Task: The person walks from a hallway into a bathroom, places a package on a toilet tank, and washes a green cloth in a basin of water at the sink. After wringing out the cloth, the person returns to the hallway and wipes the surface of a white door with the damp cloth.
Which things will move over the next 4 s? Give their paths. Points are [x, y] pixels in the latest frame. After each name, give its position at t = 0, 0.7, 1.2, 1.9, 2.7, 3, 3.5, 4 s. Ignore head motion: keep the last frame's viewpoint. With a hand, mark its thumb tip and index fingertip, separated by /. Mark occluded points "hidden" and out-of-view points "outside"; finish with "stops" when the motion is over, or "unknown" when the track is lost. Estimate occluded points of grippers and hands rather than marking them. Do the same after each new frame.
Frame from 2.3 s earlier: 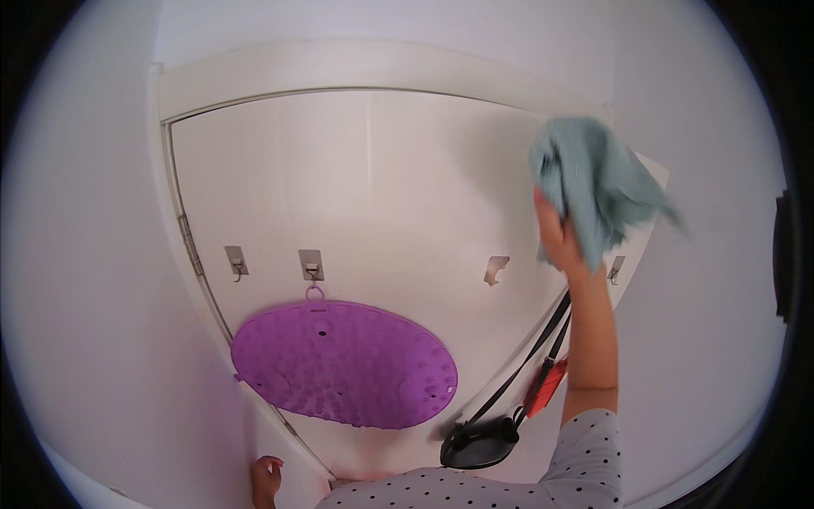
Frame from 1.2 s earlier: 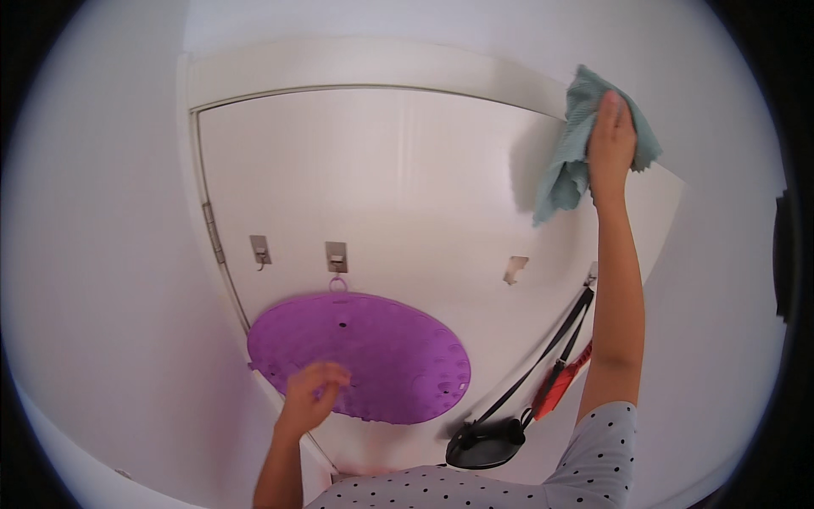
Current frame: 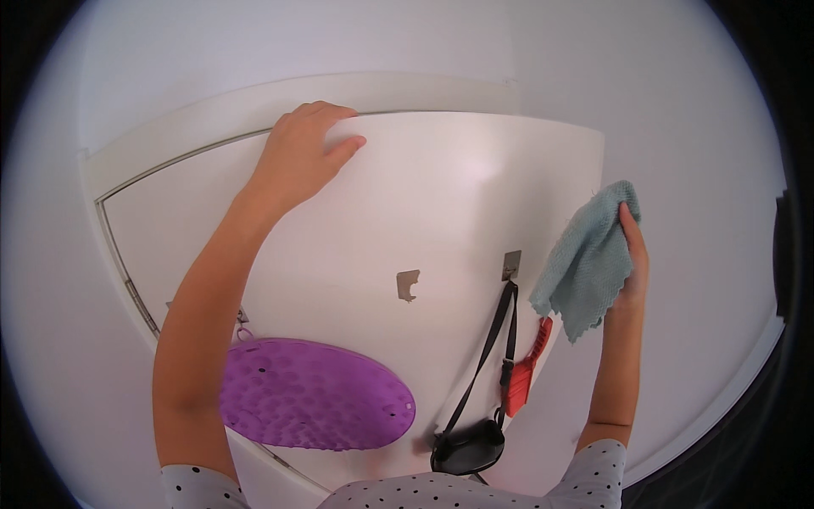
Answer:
green cloth: [590, 261] [564, 248] [575, 162] [490, 140] [416, 90] [322, 103] [191, 140] [143, 265]
white door: [375, 267] [366, 265] [350, 272] [378, 261] [327, 274] [292, 284] [271, 298] [271, 298]
left hand: [356, 140]/[346, 117] [301, 113]/[327, 73] [295, 110]/[299, 99] [331, 123]/[316, 121] [337, 278]/[351, 273] [313, 376]/[319, 367] [230, 398]/[226, 392] [136, 377]/[126, 360]
right hand: [623, 208]/[602, 205] [602, 199]/[581, 197] [515, 156]/[507, 124] [484, 105]/[488, 97] [372, 96]/[394, 109] [264, 120]/[289, 123] [142, 174]/[158, 164] [121, 199]/[122, 224]

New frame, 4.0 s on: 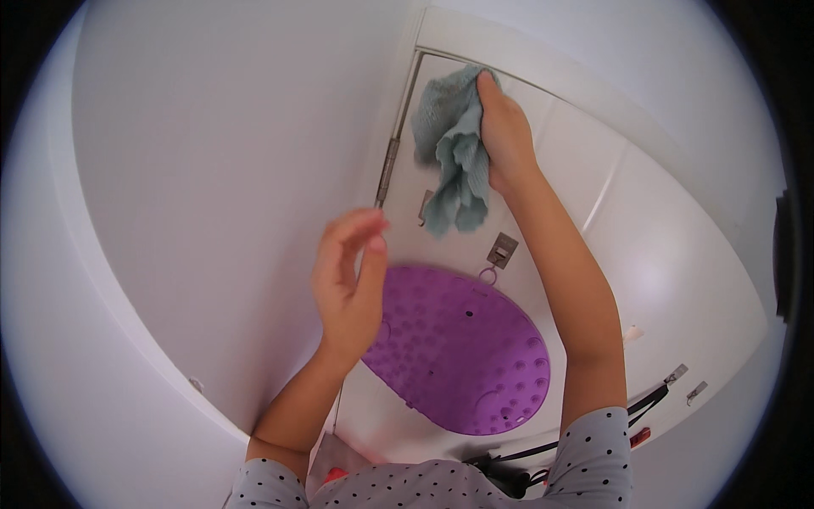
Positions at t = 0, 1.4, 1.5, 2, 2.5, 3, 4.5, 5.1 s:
green cloth: [453, 146] [513, 152] [480, 129] [434, 93] [446, 99] [463, 94] [606, 199] [548, 298]
left hand: [387, 244]/[383, 218] [368, 253]/[376, 260] [374, 257]/[382, 266] [366, 289]/[369, 291] [370, 292]/[372, 295] [373, 294]/[372, 296] [519, 210]/[519, 210] [529, 176]/[528, 175]
right hand: [482, 75]/[454, 94] [519, 163]/[519, 130] [488, 165]/[474, 138] [423, 112]/[417, 92] [431, 104]/[430, 83] [458, 105]/[448, 76] [594, 215]/[589, 193] [555, 304]/[540, 291]

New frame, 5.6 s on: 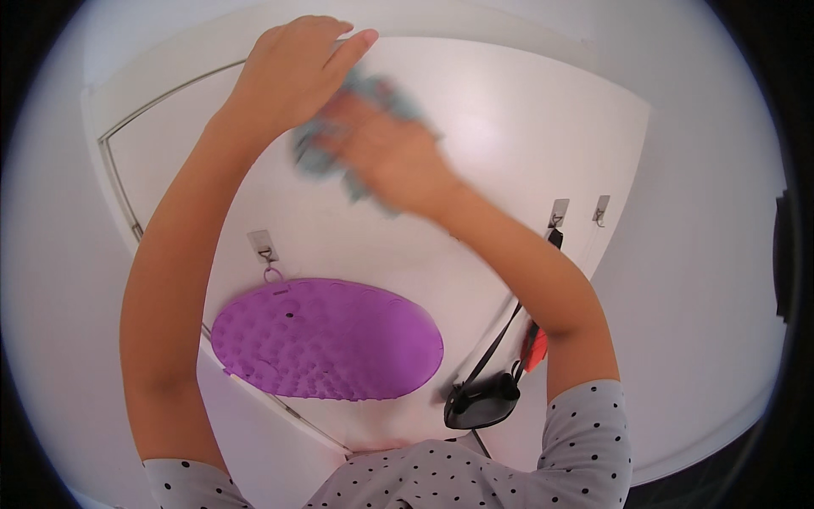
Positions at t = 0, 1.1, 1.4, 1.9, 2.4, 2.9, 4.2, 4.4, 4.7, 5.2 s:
green cloth: [356, 134] [450, 164] [615, 124] [578, 118] [508, 163] [497, 223] [421, 172] [431, 174] [419, 170] [406, 239]
white door: [388, 229] [414, 222] [414, 214] [414, 219] [405, 223] [408, 224] [359, 240] stops
purple oval mat: [327, 338] [327, 338] [327, 338] [327, 338] [327, 338] [327, 338] [327, 338] [323, 337] [324, 346] [315, 372]
left hand: [360, 41]/[344, 36] [351, 34]/[335, 46] [348, 31]/[336, 44] [345, 38]/[335, 44] [353, 39]/[336, 46] [359, 38]/[339, 42] [349, 154]/[342, 129] [380, 310]/[394, 289] [385, 333]/[393, 318] [354, 373]/[366, 366]
right hand: [376, 150]/[351, 134] [443, 186]/[429, 156] [612, 108]/[625, 101] [586, 123]/[600, 96] [483, 173]/[503, 143] [477, 243]/[484, 215] [408, 178]/[401, 135] [427, 176]/[401, 150] [415, 176]/[381, 155] [408, 235]/[387, 215]

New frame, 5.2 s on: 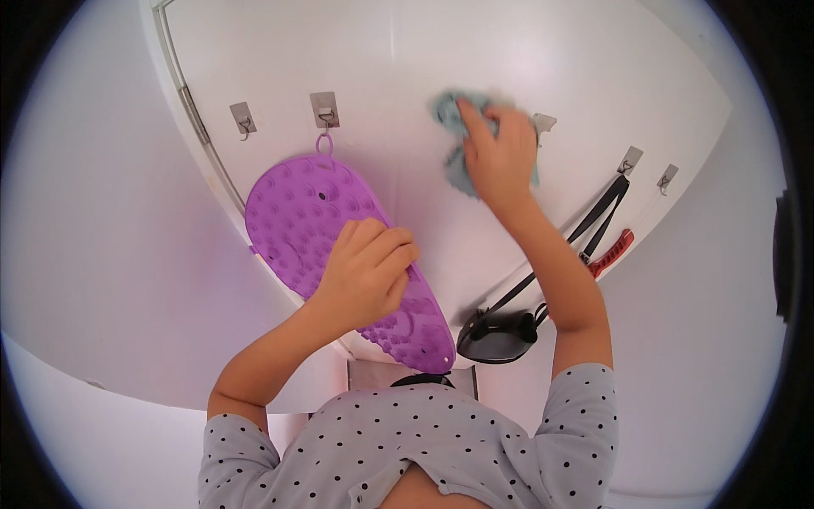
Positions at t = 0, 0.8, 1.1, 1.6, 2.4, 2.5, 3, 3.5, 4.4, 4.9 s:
green cloth: [477, 137] [413, 46] [358, 91] [332, 64] [253, 35] [243, 98] [229, 69] [222, 74] outside [203, 83]
purple oval mat: [346, 261] [328, 268] [344, 247] [339, 248] [310, 242] stops
left hand: [393, 264]/[408, 257] [390, 271]/[398, 268] [430, 254]/[441, 242] [433, 256]/[446, 237] [334, 302]/[340, 293] [330, 305]/[336, 297] [323, 314]/[327, 310] [329, 321]/[334, 318] [323, 320]/[329, 317] [324, 331]/[331, 328]
right hand: [478, 135]/[463, 106] [403, 38]/[379, 16] [348, 102]/[322, 100] [322, 62]/[290, 54] [246, 50]/[222, 48] [239, 89]/[219, 94] [226, 79]/[202, 83] [217, 75]/[195, 81] outside [190, 92]/[181, 91]

